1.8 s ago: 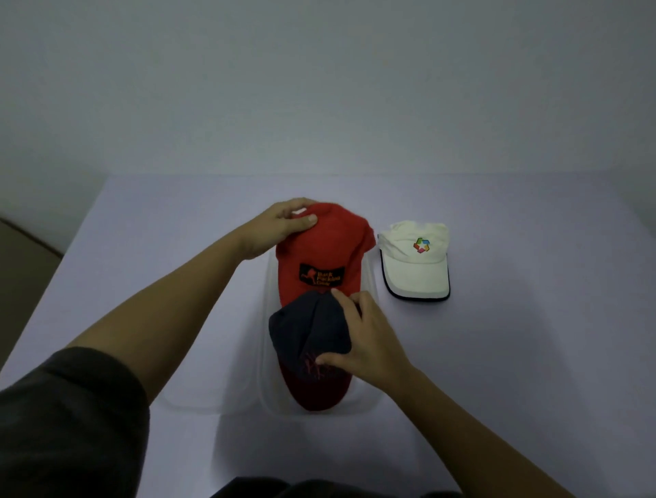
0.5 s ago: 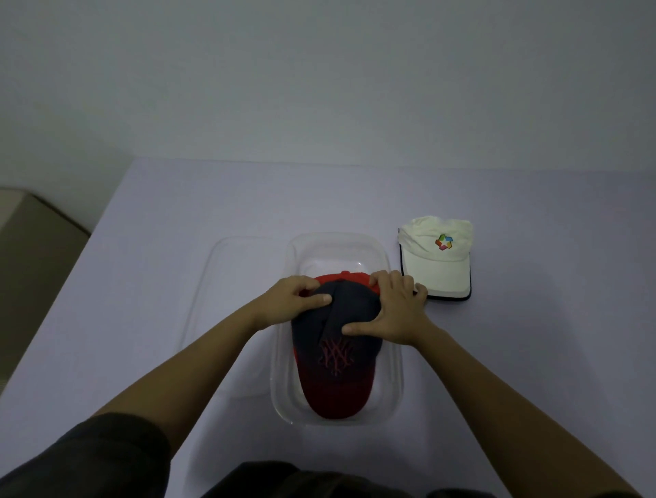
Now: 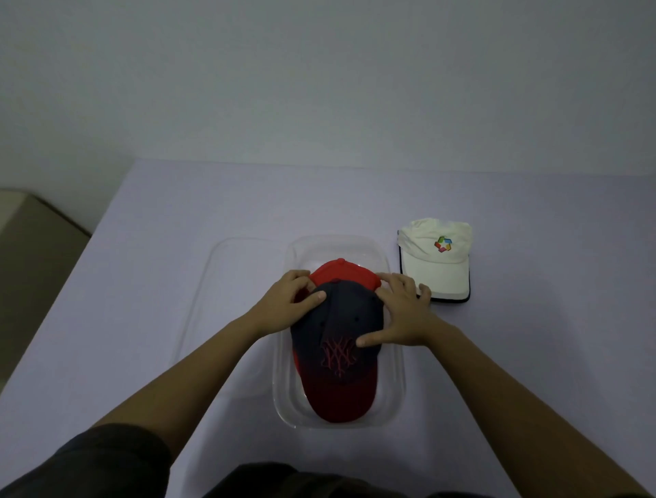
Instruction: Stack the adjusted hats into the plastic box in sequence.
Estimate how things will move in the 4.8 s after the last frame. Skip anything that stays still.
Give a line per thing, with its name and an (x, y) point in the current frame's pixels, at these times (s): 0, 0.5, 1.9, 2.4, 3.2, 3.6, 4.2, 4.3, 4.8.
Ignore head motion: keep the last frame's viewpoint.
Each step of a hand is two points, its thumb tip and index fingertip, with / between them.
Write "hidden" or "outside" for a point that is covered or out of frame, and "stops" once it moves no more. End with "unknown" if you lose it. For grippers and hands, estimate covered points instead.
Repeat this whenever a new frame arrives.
red baseball cap: (342, 273) (340, 271) (346, 281) (346, 281) (346, 281) (346, 281) (321, 285) (323, 285) (335, 289)
white cap with colorful logo: (436, 258) (436, 258) (436, 258) (442, 260) (404, 205) (334, 188) (354, 239) (353, 241) (358, 261)
left hand: (323, 294)/(317, 299) (325, 266)/(320, 251) (407, 226)/(397, 212) (436, 250)/(426, 236) (395, 195)/(397, 192) (331, 179)/(323, 178) (351, 241)/(338, 241) (353, 243)/(338, 241) (341, 275)/(342, 278)
right hand: (358, 345)/(366, 296) (362, 270)/(363, 262) (449, 275)/(475, 265) (444, 281)/(456, 279) (411, 218)/(410, 204) (340, 302)/(364, 240) (343, 345)/(351, 259) (344, 345)/(352, 260) (374, 288)/(391, 255)

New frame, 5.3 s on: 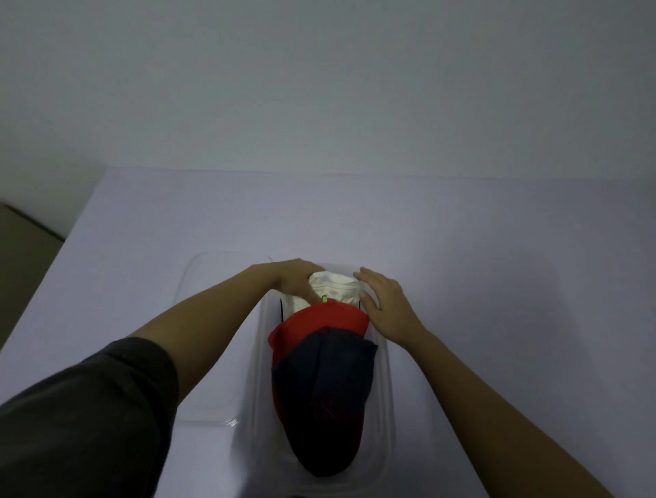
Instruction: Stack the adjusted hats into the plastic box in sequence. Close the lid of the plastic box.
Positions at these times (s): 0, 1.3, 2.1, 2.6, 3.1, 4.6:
white cap with colorful logo: (332, 289) (314, 287) stops
clear plastic lid: (220, 354) (220, 354) (210, 342) (203, 345) (222, 336) (307, 368)
left hand: (324, 305)/(323, 290) (276, 312)/(280, 294) (179, 352)/(132, 356) (167, 346)/(139, 342) (181, 340)/(162, 316) (279, 284)/(270, 259)
right hand: (363, 292)/(355, 277) (359, 319)/(360, 297) (327, 362)/(351, 314) (373, 345)/(377, 327) (377, 330)/(364, 323) (360, 322)/(379, 304)

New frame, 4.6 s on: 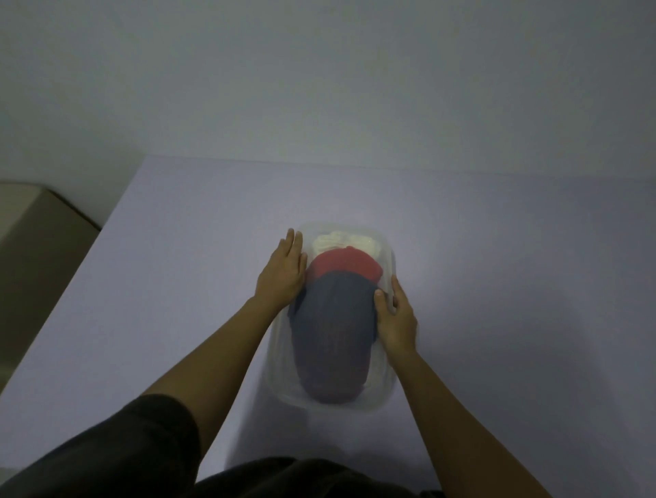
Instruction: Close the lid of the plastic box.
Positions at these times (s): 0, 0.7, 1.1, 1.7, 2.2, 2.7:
red baseball cap: (344, 261) (344, 261) (340, 263) (463, 220) (501, 174) (472, 163)
navy cap with dark red brim: (333, 333) (333, 333) (335, 331) (414, 272) (447, 180) (428, 163)
white cap with colorful logo: (345, 241) (345, 241) (343, 243) (490, 207) (527, 171) (493, 164)
clear plastic lid: (334, 314) (334, 312) (337, 312) (405, 270) (444, 187) (424, 175)
clear plastic box: (334, 321) (334, 321) (338, 319) (420, 273) (459, 186) (438, 170)
left hand: (305, 253)/(297, 233) (299, 252)/(292, 239) (288, 339)/(271, 342) (352, 253)/(341, 257) (382, 200)/(365, 200) (364, 186)/(354, 181)
right hand: (379, 288)/(395, 276) (382, 287)/(398, 277) (373, 285)/(379, 294) (475, 243)/(471, 246) (483, 208)/(489, 225) (458, 200)/(458, 209)

